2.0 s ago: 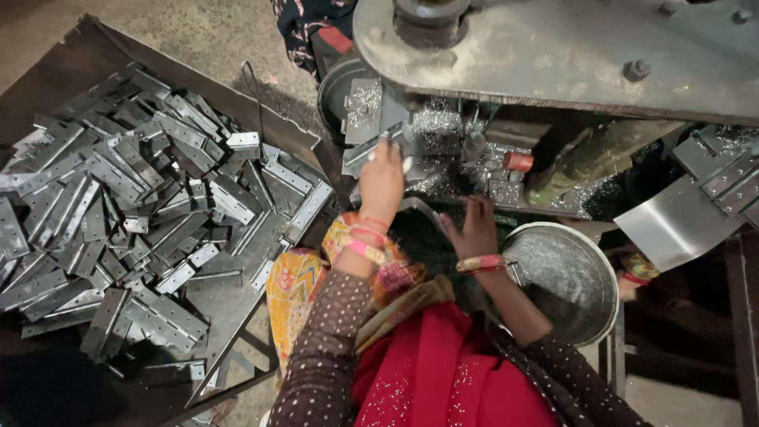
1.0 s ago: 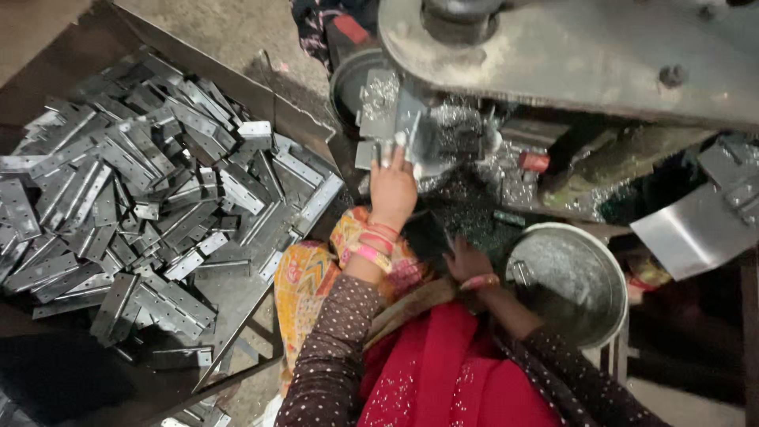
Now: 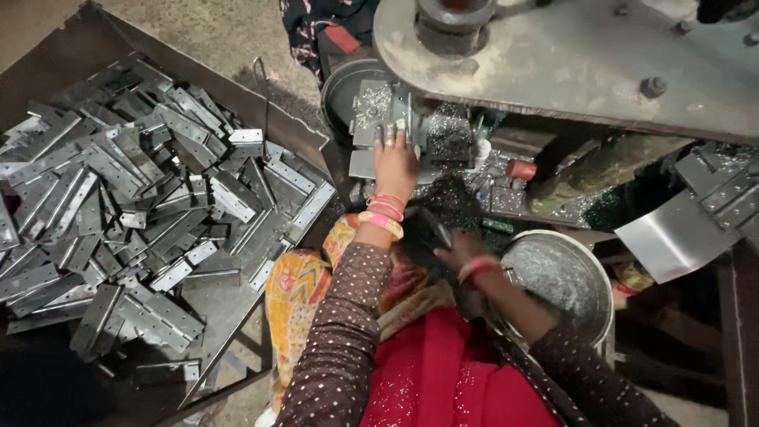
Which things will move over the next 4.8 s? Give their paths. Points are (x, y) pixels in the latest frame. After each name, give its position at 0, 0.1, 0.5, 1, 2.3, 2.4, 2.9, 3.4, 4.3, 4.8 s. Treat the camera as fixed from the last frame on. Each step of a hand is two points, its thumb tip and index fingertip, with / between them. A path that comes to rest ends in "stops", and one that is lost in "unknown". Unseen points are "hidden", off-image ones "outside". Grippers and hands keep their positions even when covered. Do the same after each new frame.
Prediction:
bent metal lever handle: (434, 222) (434, 231) (436, 233) (436, 236) (462, 215) (459, 218) (439, 221) (435, 236) (434, 223) (435, 235)
steel hinge: hidden hidden hidden hidden (210, 285) (246, 262) (407, 155) (405, 143) (406, 133) (407, 132)
left hand: (417, 151)/(409, 150) (415, 153)/(407, 146) (416, 163)/(408, 154) (413, 147)/(405, 141) (212, 293)/(179, 294) (244, 270)/(222, 258) (419, 190)/(401, 173) (412, 178)/(401, 165) (411, 165)/(402, 153) (408, 164)/(400, 154)
right hand: (434, 251)/(450, 238) (437, 254)/(450, 251) (434, 254)/(448, 245) (435, 262)/(439, 238) (458, 237)/(475, 212) (456, 239)/(474, 219) (439, 248)/(459, 234) (438, 258)/(450, 247) (438, 251)/(453, 238) (435, 259)/(449, 246)

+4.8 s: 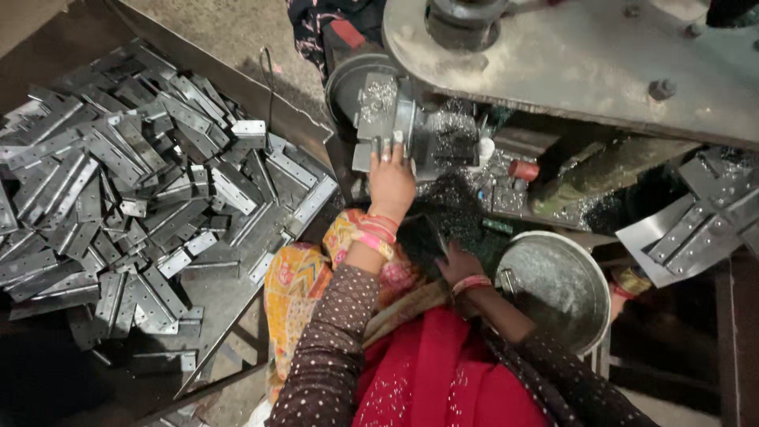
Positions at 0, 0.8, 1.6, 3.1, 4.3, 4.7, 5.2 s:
bent metal lever handle: (435, 232) (436, 219) (435, 232) (433, 215) (434, 231) (433, 214) (434, 218)
steel hinge: (410, 128) (410, 117) (407, 106) hidden hidden hidden hidden
steel hinge: hidden hidden hidden (399, 145) (408, 126) (412, 120) (409, 114)
left hand: (411, 160)/(403, 150) (418, 161)/(411, 150) (416, 142)/(409, 135) (407, 174)/(384, 153) (414, 158)/(404, 154) (418, 156)/(410, 157) (411, 159)/(407, 153)
right hand: (435, 256)/(448, 243) (436, 251)/(452, 235) (434, 258)/(443, 239) (451, 219)/(468, 204) (433, 256)/(447, 247) (436, 249)/(451, 232) (436, 248)/(452, 229)

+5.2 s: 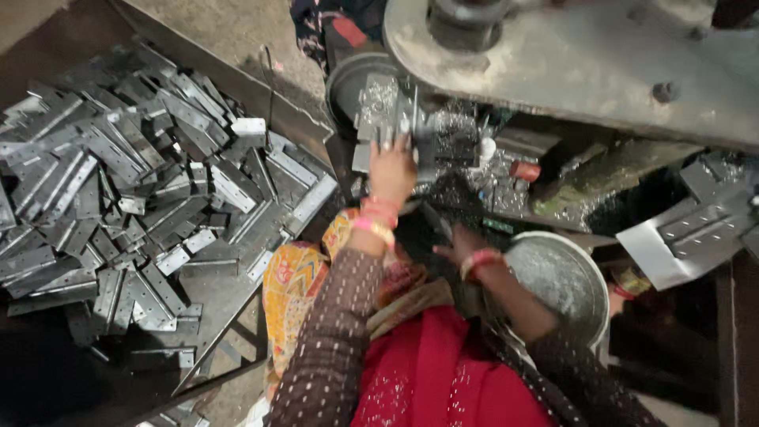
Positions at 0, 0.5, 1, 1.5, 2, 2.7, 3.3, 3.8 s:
bent metal lever handle: (434, 218) (441, 233) (461, 191) (465, 201) (433, 209) (433, 213) (437, 232) (436, 233)
steel hinge: (410, 114) (412, 105) (447, 89) hidden hidden hidden hidden hidden
steel hinge: hidden hidden (176, 301) (169, 290) (284, 190) (411, 147) (411, 140) (412, 134)
left hand: (412, 159)/(408, 152) (418, 159)/(413, 146) (204, 268)/(176, 271) (185, 292)/(186, 290) (284, 212)/(277, 201) (414, 183)/(404, 175) (411, 173)/(404, 158) (408, 180)/(401, 170)
right hand: (436, 249)/(452, 230) (442, 252)/(446, 227) (474, 223)/(496, 210) (470, 231)/(489, 215) (440, 242)/(459, 231) (434, 245)/(455, 229) (435, 255)/(451, 240) (432, 260)/(448, 247)

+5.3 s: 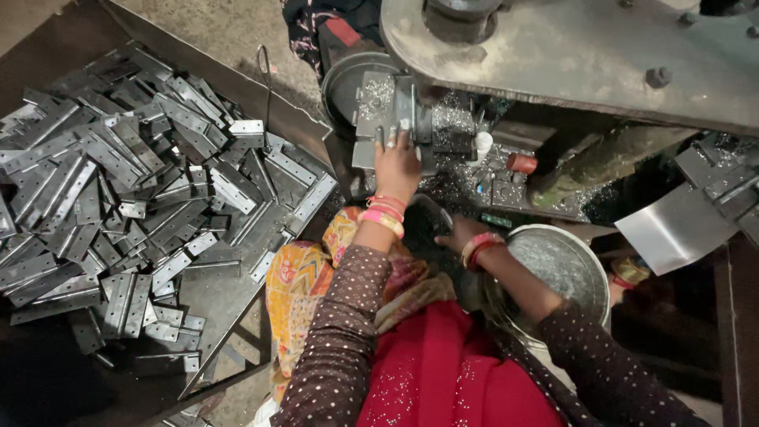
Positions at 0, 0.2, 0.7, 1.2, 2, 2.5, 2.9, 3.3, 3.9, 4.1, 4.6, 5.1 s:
bent metal lever handle: (435, 211) (436, 228) (435, 215) (429, 208) (434, 212) (429, 208) (432, 231) (433, 213) (434, 217) (435, 231) (434, 217) (455, 213)
steel hinge: hidden hidden hidden hidden (390, 140) (407, 152) (404, 138) (405, 135) (407, 122) (409, 115) (404, 108) (420, 101)
left hand: (414, 154)/(410, 146) (415, 147)/(410, 137) (409, 136)/(404, 131) (411, 150)/(406, 144) (410, 152)/(409, 147) (412, 190)/(400, 174) (400, 168)/(393, 154) (410, 168)/(400, 166) (414, 150)/(406, 145) (415, 146)/(411, 135) (410, 144)/(402, 144) (407, 173)/(403, 162)
right hand: (440, 243)/(456, 228) (438, 249)/(451, 239) (436, 246)/(453, 233) (444, 227)/(464, 212) (446, 217)/(466, 199) (445, 222)/(463, 202) (435, 256)/(450, 238) (433, 245)/(451, 228) (433, 250)/(450, 234) (435, 251)/(449, 241) (436, 248)/(452, 233) (450, 240)/(473, 232)

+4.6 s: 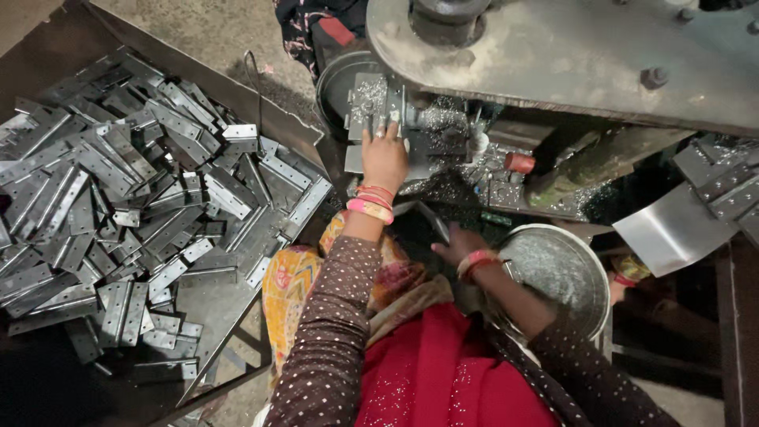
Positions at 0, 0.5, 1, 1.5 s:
bent metal lever handle: (432, 217) (453, 213) (462, 200) (460, 201)
steel hinge: (400, 108) (416, 100) (432, 93) (432, 93)
steel hinge: hidden hidden (135, 313) (205, 290)
left hand: (406, 145)/(398, 145) (403, 175)/(399, 164) (172, 288)/(133, 291) (221, 298)/(216, 291)
right hand: (434, 249)/(451, 234) (448, 241)/(472, 232) (469, 229)/(486, 215) (463, 229)/(484, 214)

